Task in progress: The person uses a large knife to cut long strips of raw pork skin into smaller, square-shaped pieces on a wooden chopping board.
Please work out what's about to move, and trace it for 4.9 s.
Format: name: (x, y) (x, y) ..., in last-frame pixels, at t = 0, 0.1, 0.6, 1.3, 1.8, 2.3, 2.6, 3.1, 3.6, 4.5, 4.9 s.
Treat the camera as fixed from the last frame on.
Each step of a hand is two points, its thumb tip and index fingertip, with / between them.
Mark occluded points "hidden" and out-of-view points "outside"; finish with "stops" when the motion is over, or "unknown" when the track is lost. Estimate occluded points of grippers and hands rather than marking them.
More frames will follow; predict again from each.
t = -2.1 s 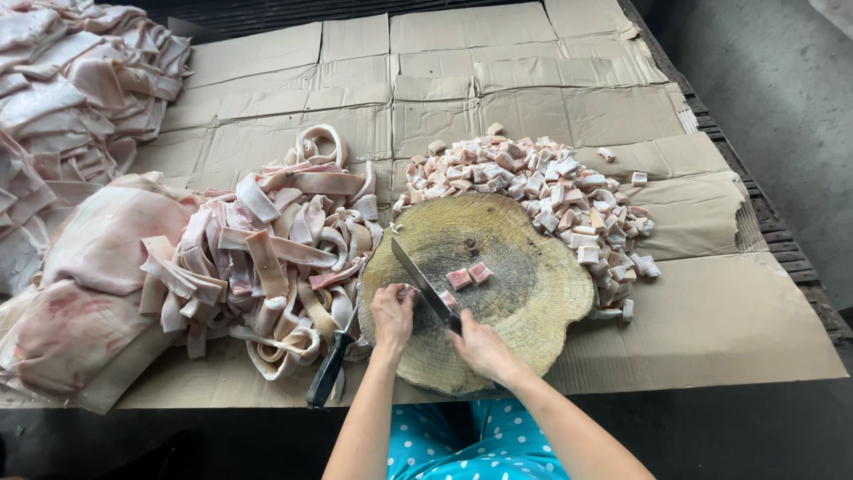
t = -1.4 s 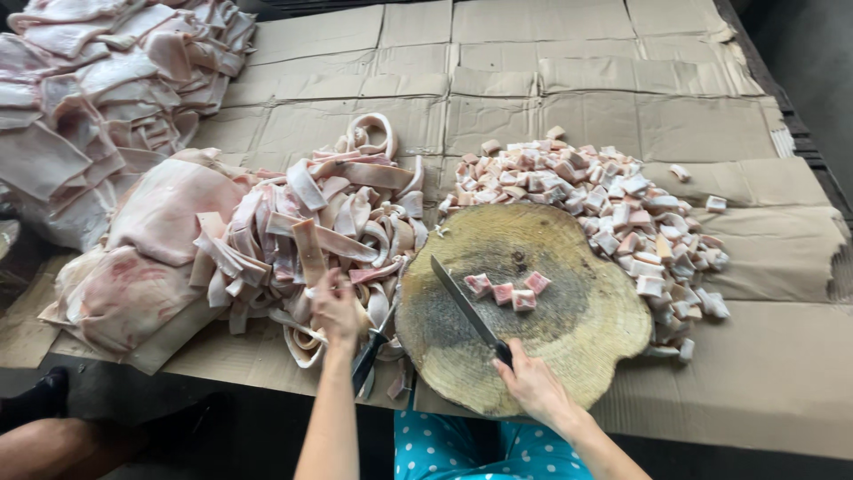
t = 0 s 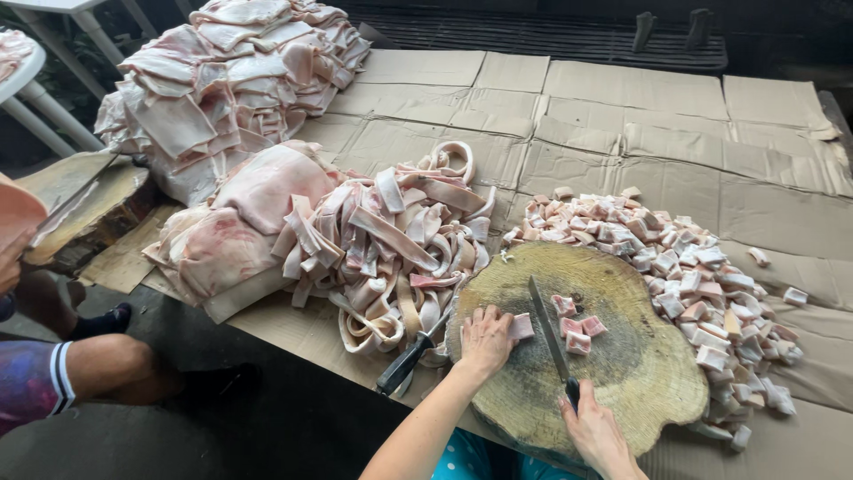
large black-handled knife: (554, 345) (555, 345) (550, 348) (543, 366) (532, 365) (515, 297) (520, 306) (546, 361) (537, 351) (541, 325) (543, 350)
wide tan pork skin strip: (507, 329) (512, 330) (513, 325) (516, 329) (517, 330) (514, 306) (516, 327) (524, 324) (527, 317) (518, 326) (524, 319)
left hand: (514, 343)/(510, 321) (515, 343)/(512, 321) (514, 337)/(508, 322) (507, 341)/(508, 323) (500, 339)/(507, 329) (507, 333)/(514, 319) (508, 344)/(505, 308) (508, 340)/(512, 314) (506, 333)/(515, 318) (497, 356)/(494, 305) (507, 338)/(505, 312)
right hand: (563, 397)/(578, 391) (564, 399)/(578, 390) (564, 403)/(576, 394) (560, 423)/(574, 408) (550, 425)/(570, 407) (528, 348)/(542, 342) (535, 351)/(550, 345) (564, 420)/(583, 406) (549, 402)/(565, 389) (556, 376)/(569, 374) (559, 407)/(575, 402)

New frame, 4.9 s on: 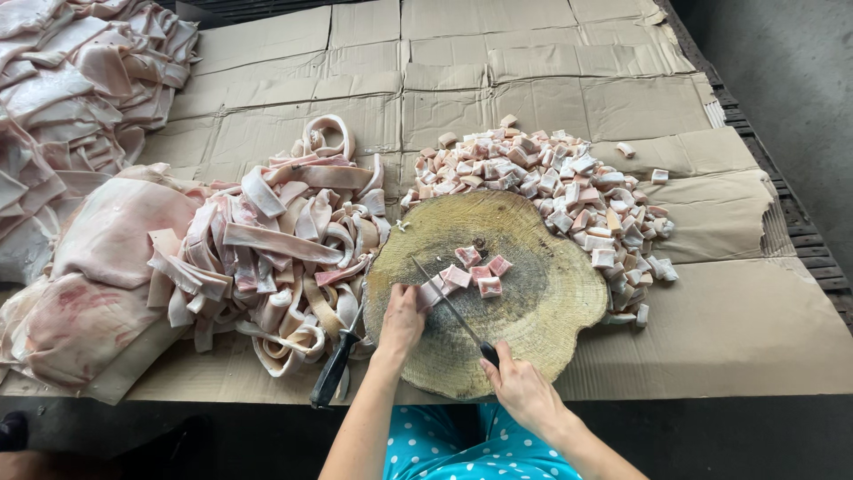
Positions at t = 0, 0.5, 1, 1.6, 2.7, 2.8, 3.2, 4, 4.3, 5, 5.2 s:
large black-handled knife: (456, 313) (453, 315) (424, 276) (442, 321) (427, 274) (439, 268) (419, 302) (490, 285) (468, 293) (436, 303) (423, 283)
short pink pork skin strip: (340, 275) (340, 275) (340, 275) (340, 275) (340, 275) (340, 275) (345, 267) (361, 262) (425, 293) (430, 288) (429, 286)
left hand: (424, 310)/(415, 286) (422, 304)/(426, 288) (423, 305)/(424, 286) (417, 309)/(409, 293) (424, 312)/(419, 293) (425, 307)/(419, 285) (334, 274)/(334, 262) (361, 275)/(367, 265) (417, 306)/(413, 281) (414, 300)/(418, 295) (418, 302)/(421, 296)
right hand: (483, 361)/(497, 350) (475, 363)/(490, 350) (439, 309)/(453, 298) (471, 368)/(487, 352) (442, 304)/(456, 302) (457, 305)/(470, 304) (446, 343)/(460, 341) (504, 331)/(519, 325) (488, 345)/(499, 334) (459, 352)/(473, 340) (444, 323)/(458, 315)

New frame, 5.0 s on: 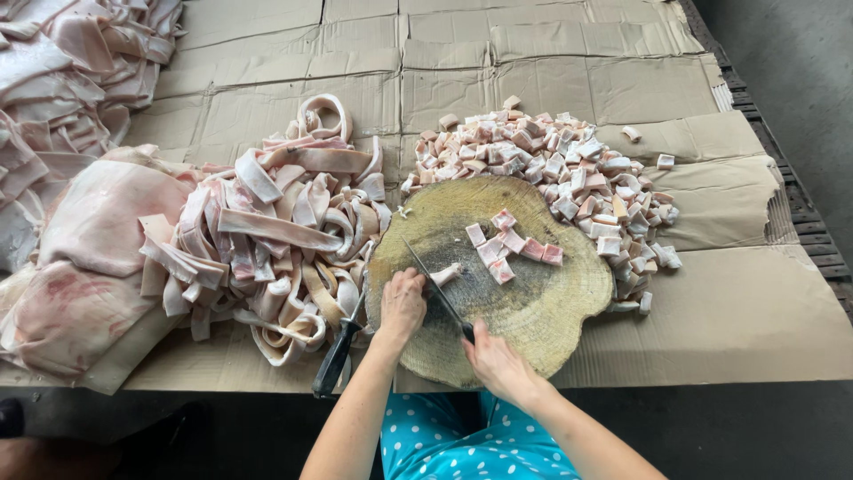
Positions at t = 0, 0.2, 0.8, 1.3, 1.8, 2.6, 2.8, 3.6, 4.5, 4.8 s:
large black-handled knife: (441, 295) (428, 274) (450, 291) (473, 293) (450, 315) (411, 252) (407, 251) (438, 309) (478, 289) (476, 291)
short pink pork skin strip: (435, 279) (433, 277) (415, 277) (413, 289) (422, 277) (421, 270) (419, 268) hidden hidden hidden
long pale pork skin strip: (279, 231) (279, 231) (279, 231) (279, 231) (279, 231) (279, 231) (279, 231) (281, 231) (397, 281) (405, 295)
left hand: (417, 291)/(422, 287) (423, 293)/(425, 287) (419, 276)/(417, 270) (394, 283)/(390, 269) (410, 285)/(413, 279) (416, 289)/(419, 281) (416, 287)/(415, 276) (330, 252)/(317, 248) (396, 279)/(392, 285) (397, 297)/(382, 277)
right hand: (465, 344)/(478, 332) (449, 315)/(463, 306) (472, 333)/(485, 321) (492, 345)/(504, 338) (475, 367)/(490, 352) (429, 290)/(444, 283) (430, 291)/(446, 284) (468, 349)/(479, 342) (497, 336)/(511, 325) (502, 343)/(509, 325)

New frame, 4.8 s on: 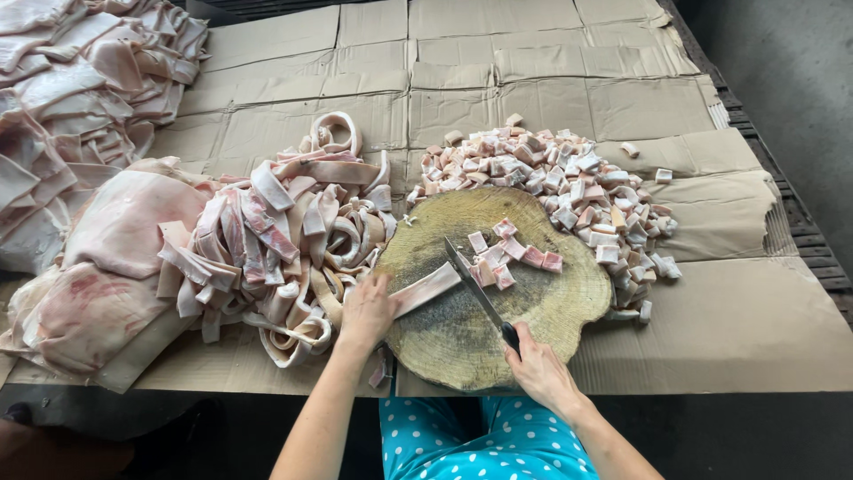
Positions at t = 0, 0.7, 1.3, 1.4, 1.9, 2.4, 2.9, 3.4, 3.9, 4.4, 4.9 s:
large black-handled knife: (481, 296) (471, 315) (440, 274) (436, 270) (458, 275) (453, 323) (423, 278) (427, 286) (462, 298) (470, 310) (449, 286)
long pale pork skin strip: (413, 295) (406, 301) (403, 302) (402, 304) (402, 304) (393, 306) (393, 304) (390, 316) (398, 314) (414, 294) (409, 292)
left hand: (405, 302)/(391, 282) (430, 289)/(434, 279) (433, 296)/(436, 281) (433, 297)/(436, 282) (423, 311)/(414, 282) (413, 295)/(416, 291) (417, 303)/(421, 291) (420, 308)/(414, 286) (411, 305)/(404, 299) (422, 282)/(429, 274) (421, 280)/(428, 273)
right hand: (507, 346)/(514, 329) (494, 368)/(508, 350) (462, 319)/(475, 310) (456, 309)/(468, 301) (478, 326)/(491, 312) (479, 376)/(493, 357) (447, 324)/(459, 313) (447, 324)/(457, 310) (489, 338)/(501, 325) (499, 362)/(506, 343) (473, 335)/(485, 323)

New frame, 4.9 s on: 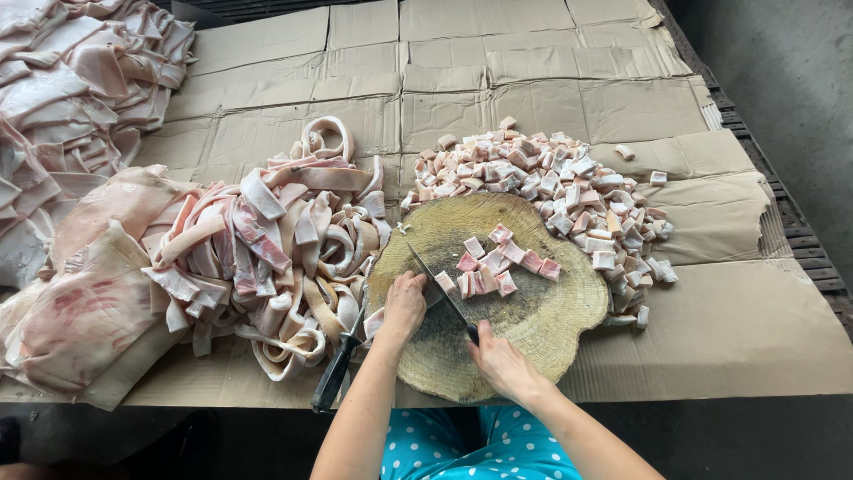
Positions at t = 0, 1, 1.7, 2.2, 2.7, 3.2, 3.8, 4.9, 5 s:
large black-handled knife: (445, 295) (476, 298) (464, 321) (463, 317) (443, 304) (419, 269) (478, 308) (406, 274) (409, 275)
long pale pork skin strip: (405, 303) (411, 306) (406, 327) (412, 300) (411, 298) (408, 303) (419, 306) (409, 305) (409, 304)
left hand: (417, 288)/(424, 280) (414, 298)/(412, 286) (410, 314)/(404, 310) (414, 289)/(420, 283) (415, 289)/(421, 289) (409, 295)/(418, 288) (416, 305)/(414, 282) (404, 307)/(414, 293) (403, 302)/(408, 293)
right hand: (472, 344)/(483, 331) (497, 355)/(510, 341) (491, 366)/(503, 348) (495, 371)/(506, 358) (471, 354)/(482, 338) (445, 313)/(457, 300) (503, 360)/(513, 343) (435, 317)/(446, 303) (440, 321)/(450, 310)

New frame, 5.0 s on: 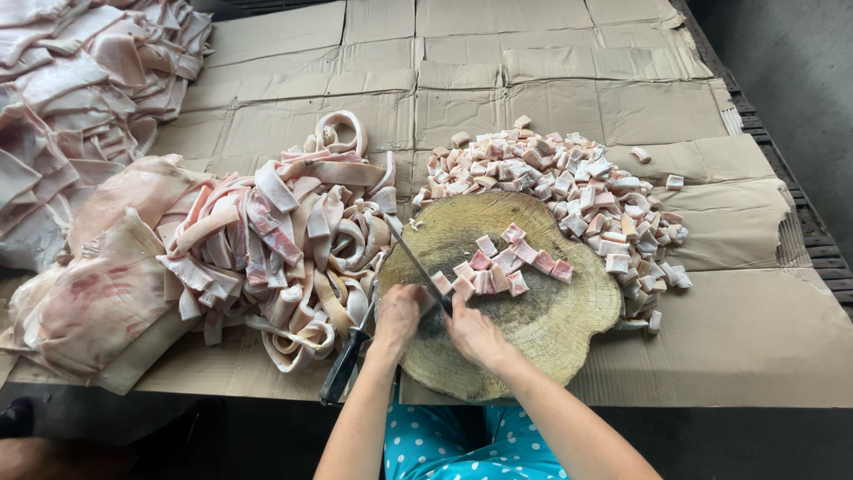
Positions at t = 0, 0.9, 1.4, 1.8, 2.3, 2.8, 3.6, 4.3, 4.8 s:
large black-handled knife: (421, 271) (469, 329) (441, 301) (417, 266) (469, 277) (465, 316) (418, 256) (478, 272) (485, 287)
long pale pork skin strip: (420, 300) (430, 297) (421, 297) (420, 295) (430, 292) (429, 283) (425, 280) hidden hidden
left hand: (413, 297)/(419, 289) (424, 290)/(425, 290) (420, 290)/(423, 291) (417, 298)/(424, 286) (426, 278)/(423, 267) (421, 285)/(424, 279) (424, 288)/(426, 281) (420, 289)/(426, 278) (373, 291)/(354, 290)
right hand: (450, 318)/(461, 307) (501, 384)/(514, 369) (469, 351)/(480, 336) (442, 309)/(455, 294) (491, 323)/(504, 314) (496, 366)/(508, 349) (444, 302)/(456, 292) (495, 325)/(509, 314) (508, 334)/(523, 326)

